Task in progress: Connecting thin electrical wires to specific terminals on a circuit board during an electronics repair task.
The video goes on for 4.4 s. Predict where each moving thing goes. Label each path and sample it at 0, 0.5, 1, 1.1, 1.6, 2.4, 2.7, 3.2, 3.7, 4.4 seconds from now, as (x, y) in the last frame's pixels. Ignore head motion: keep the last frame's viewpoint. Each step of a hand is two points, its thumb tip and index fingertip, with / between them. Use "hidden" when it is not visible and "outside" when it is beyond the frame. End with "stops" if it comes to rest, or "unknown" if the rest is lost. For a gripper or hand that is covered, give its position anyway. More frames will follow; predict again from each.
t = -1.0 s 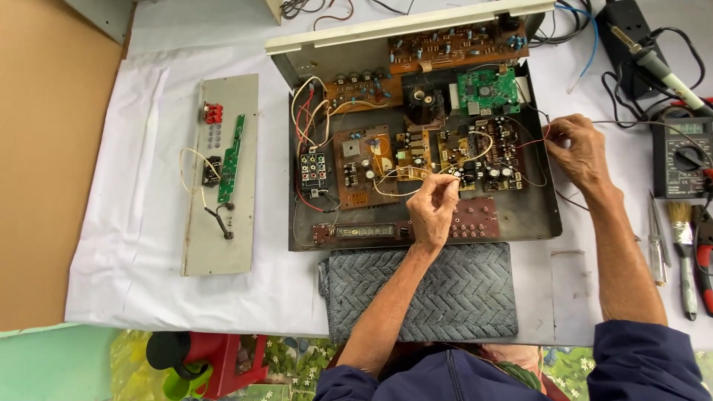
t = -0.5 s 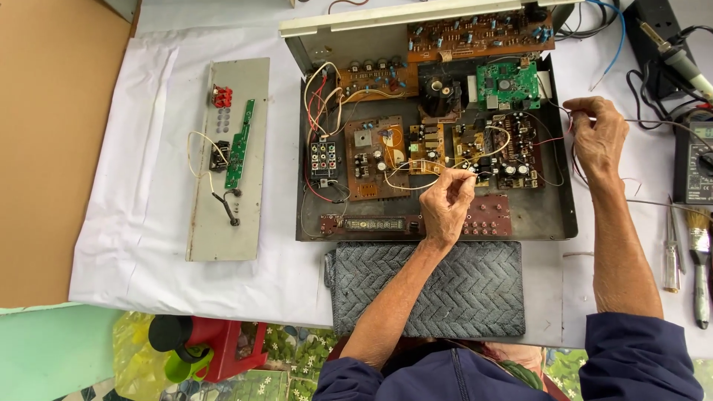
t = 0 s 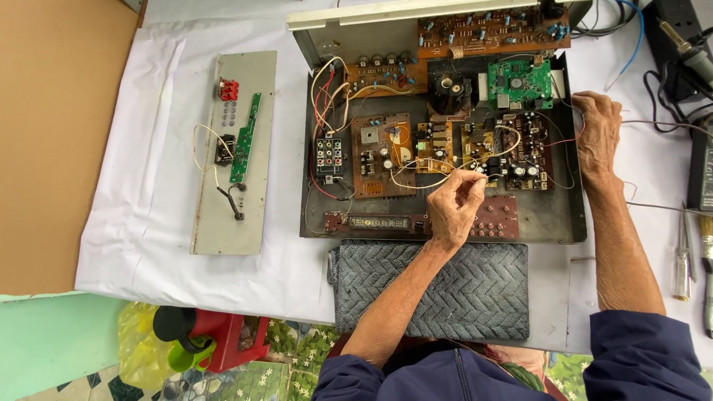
thin white wire: (421, 187) (432, 182) (459, 174) (460, 173) (414, 167) (404, 155) (384, 156) (344, 156) (378, 150) (404, 150)
left hand: (482, 179)/(484, 181) (501, 183)/(504, 180) (573, 180)/(576, 182) (576, 174)/(575, 176) (480, 92)/(485, 91) (323, 129)/(325, 126) (293, 138)/(297, 140) (255, 158)/(264, 161) (285, 133)/(296, 138) (316, 118)/(323, 122)

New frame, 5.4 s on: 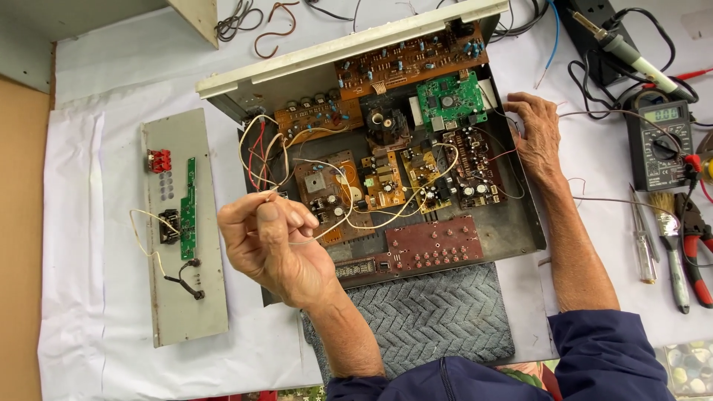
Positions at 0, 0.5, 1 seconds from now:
thin white wire: (334, 226) (346, 224) (371, 234)
left hand: (271, 205)/(269, 198) (293, 195)/(289, 189) (311, 196)/(307, 188)

